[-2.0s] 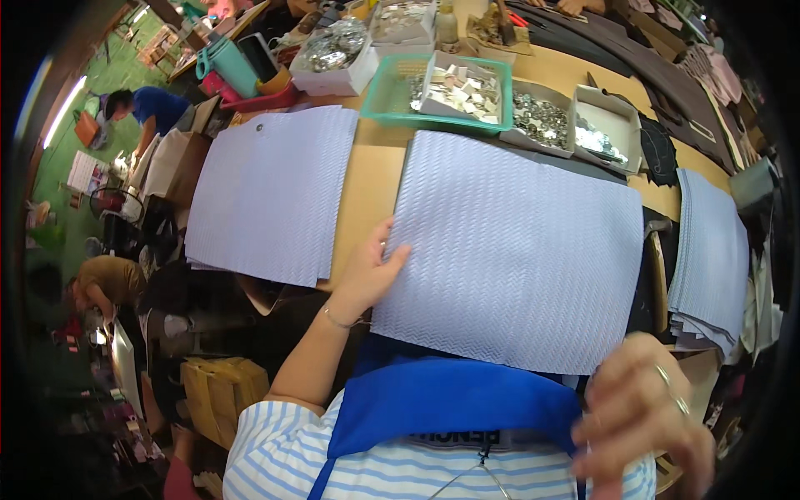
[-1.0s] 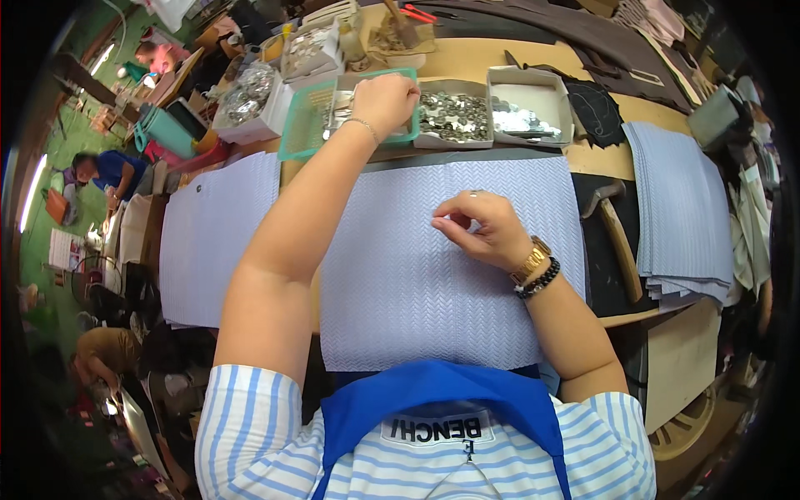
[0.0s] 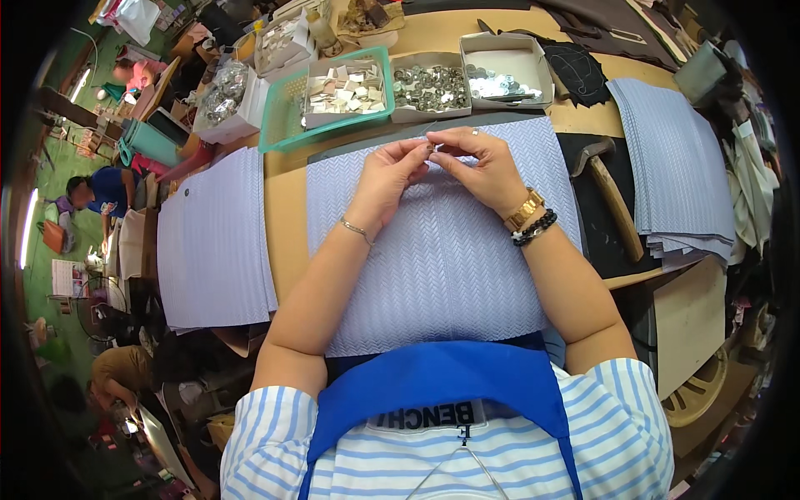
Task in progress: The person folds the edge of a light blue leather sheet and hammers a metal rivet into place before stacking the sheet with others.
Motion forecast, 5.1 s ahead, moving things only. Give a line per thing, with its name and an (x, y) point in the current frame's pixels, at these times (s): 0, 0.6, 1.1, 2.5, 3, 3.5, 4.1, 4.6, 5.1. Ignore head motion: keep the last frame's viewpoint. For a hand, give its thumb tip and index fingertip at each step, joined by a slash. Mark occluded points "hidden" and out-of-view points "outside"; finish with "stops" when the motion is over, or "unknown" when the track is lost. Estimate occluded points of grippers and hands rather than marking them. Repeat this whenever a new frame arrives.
left hand: (424, 146)/(429, 141) (427, 150)/(426, 141) (416, 150)/(413, 138) (423, 167)/(422, 142) (418, 174)/(423, 166) (435, 189)/(430, 182) (441, 180)/(435, 178) stops
right hand: (438, 156)/(431, 136) (438, 156)/(436, 141) (439, 151)/(441, 141) (444, 159)/(443, 146) (445, 174)/(443, 169) (437, 178)/(436, 168) (361, 88)/(362, 84) (363, 87)/(361, 84) (357, 69)/(354, 65)

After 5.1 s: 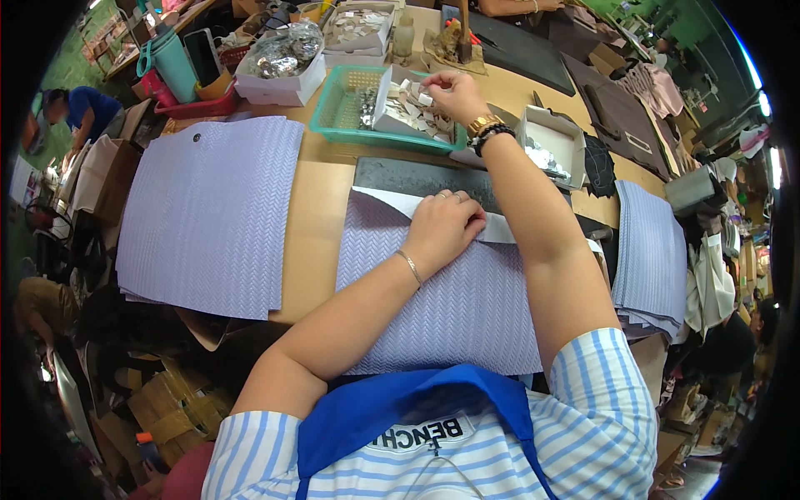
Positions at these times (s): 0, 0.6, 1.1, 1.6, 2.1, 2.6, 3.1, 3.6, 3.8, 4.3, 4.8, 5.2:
light blue woven leather sheet: (452, 287) (456, 294) (448, 299) (448, 301) (450, 298) (455, 306) (460, 301) (456, 306) (453, 311) (447, 309) (453, 309) (458, 308)
small cardboard square: (425, 85) (479, 213) (474, 216) (473, 217) (475, 218) (475, 246) hidden hidden hidden hidden hidden hidden
round metal washer: hidden hidden hidden hidden hidden hidden hidden hidden (546, 150) (477, 245) stops
left hand: (482, 223)/(477, 218) (474, 221)/(474, 188) (468, 215)/(468, 193) (467, 212)/(467, 189) (463, 217)/(463, 201) (469, 247)/(469, 236) (473, 249)/(474, 246) (482, 255)/(481, 249) (479, 255)/(479, 249) (472, 252)/(475, 236) (474, 251)/(471, 245) (475, 250)/(470, 245)
right hand: (428, 91)/(424, 86) (486, 214)/(496, 205) (481, 213)/(492, 207) (481, 219)/(488, 211) (490, 218)/(488, 207) (491, 258)/(490, 237) (543, 148)/(543, 139) (544, 157)/(550, 155) (542, 152)/(546, 149) (486, 257)/(487, 250) (482, 256)/(492, 234) (601, 273)/(614, 265)

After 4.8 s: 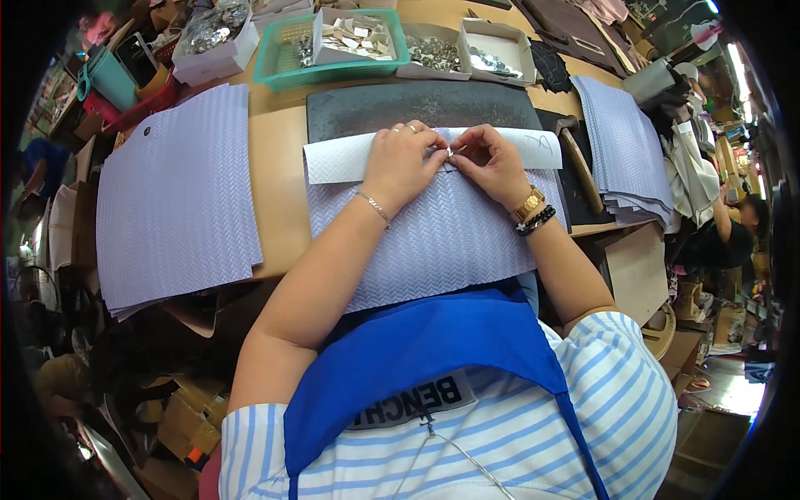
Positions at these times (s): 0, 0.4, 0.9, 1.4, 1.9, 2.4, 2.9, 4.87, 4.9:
light blue woven leather sheet: (438, 219) (445, 215) (443, 216) (442, 216) (445, 214) (450, 213) (431, 191) (181, 178) (181, 178)
wooden-handled hammer: (578, 160) (575, 153) (515, 163) (500, 163) (481, 144) (500, 147) (588, 150) (579, 156) (579, 156)
left hand: (443, 155)/(439, 150) (444, 154)/(438, 150) (433, 156)/(431, 152) (434, 154)/(432, 150) (448, 173)/(418, 99) (453, 172)/(412, 87) (344, 181)/(319, 150) (532, 208)/(536, 142) (531, 208)/(536, 142)
right hand: (452, 159)/(457, 135) (578, 163)/(590, 154) (527, 202)/(535, 156) (512, 199)/(513, 153) (513, 176)/(488, 136) (518, 182)/(506, 138) (585, 178)/(593, 154) (475, 224)/(474, 229) (475, 224)/(474, 229)

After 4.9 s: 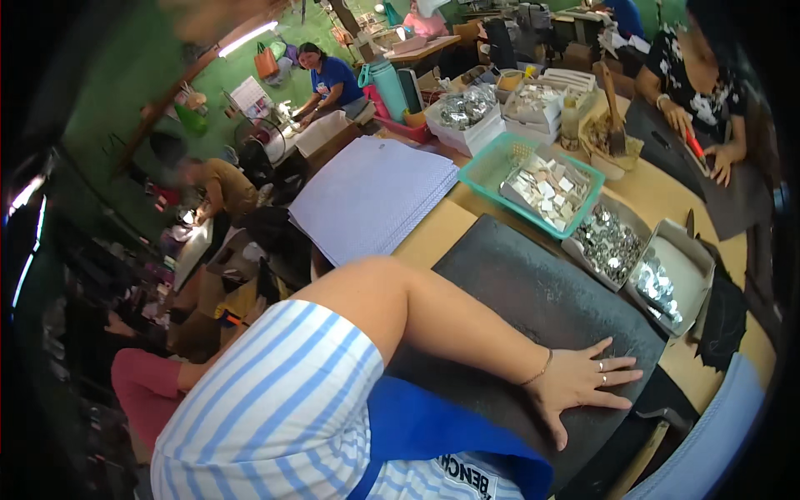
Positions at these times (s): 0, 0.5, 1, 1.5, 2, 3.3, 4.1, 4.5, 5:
light blue woven leather sheet: (709, 440) (709, 440) (709, 440) (709, 440) (709, 440) (516, 375) (512, 355) stops
right hand: (559, 430)/(555, 433) (553, 437)/(550, 439) (552, 439)/(550, 442) (555, 448)/(554, 452) outside (448, 399)/(482, 364) (623, 258)/(633, 243) (615, 255)/(622, 251) (553, 276)/(569, 255)

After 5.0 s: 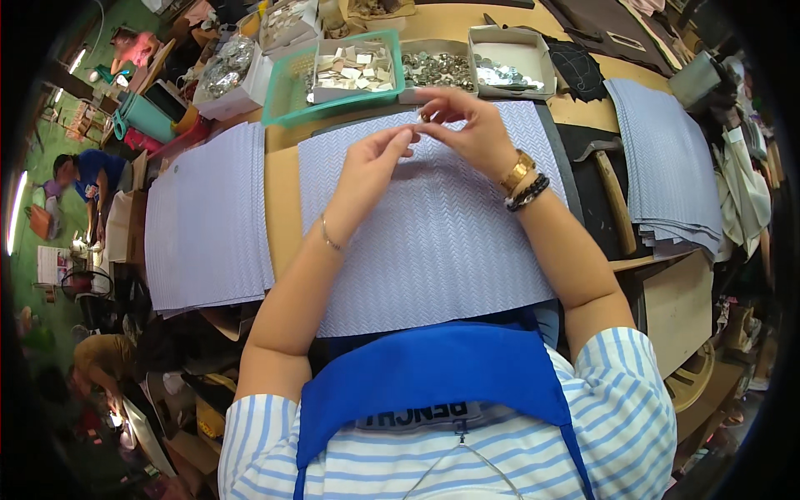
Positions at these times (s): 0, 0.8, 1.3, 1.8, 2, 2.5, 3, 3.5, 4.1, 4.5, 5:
metal snap rivet: (419, 116) (425, 121) (427, 122) (429, 125) (428, 130) (434, 130) (438, 122) (428, 121) (420, 120) hidden hidden
left hand: (410, 138)/(413, 131) (420, 117)/(425, 122) (422, 128)/(422, 114) (423, 130)/(426, 125) (422, 132)/(426, 126) (427, 133)/(429, 129) (413, 141)/(398, 107) (415, 125)/(405, 115) (411, 119)/(409, 110) (420, 125)/(414, 112) (417, 129)/(416, 116)
right hand: (421, 125)/(420, 99) (431, 129)/(427, 114) (434, 128)/(425, 113) (435, 139)/(428, 119) (433, 138)/(427, 118) (434, 138)/(428, 119) (440, 130)/(442, 120) (435, 132)/(436, 120) (429, 130)/(428, 120) (429, 120)/(429, 103) (436, 129)/(433, 118)

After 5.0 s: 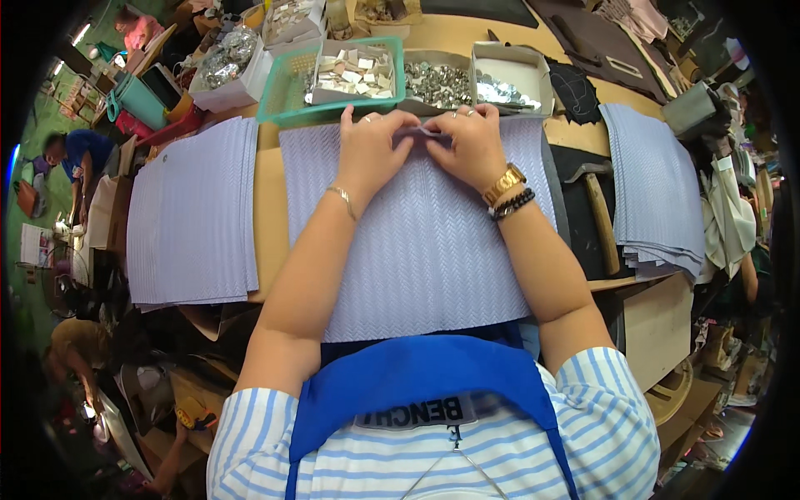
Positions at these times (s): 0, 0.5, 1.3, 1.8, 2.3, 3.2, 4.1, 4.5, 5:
light blue woven leather sheet: (419, 231) (429, 255) (417, 256) (425, 257) (416, 252) (414, 253) (422, 258) (435, 238) (451, 231)
small cardboard square: hidden hidden hidden (426, 165) (430, 185) (425, 184) (428, 186) hidden hidden
left hand: (410, 140)/(411, 127) (430, 198)/(422, 188) (429, 191)/(423, 189) (424, 188)/(422, 174) (417, 186)/(417, 169) (417, 182)/(412, 166) (419, 182)/(417, 165) (431, 184)/(428, 182) (444, 180)/(443, 177)
right hand: (429, 142)/(428, 131) (438, 175)/(438, 170) (368, 62)/(369, 61) (433, 170)/(432, 158) (441, 181)/(437, 166) (435, 179)/(439, 166) (434, 178)/(435, 158) (472, 81)/(474, 69) (519, 71)/(518, 67)

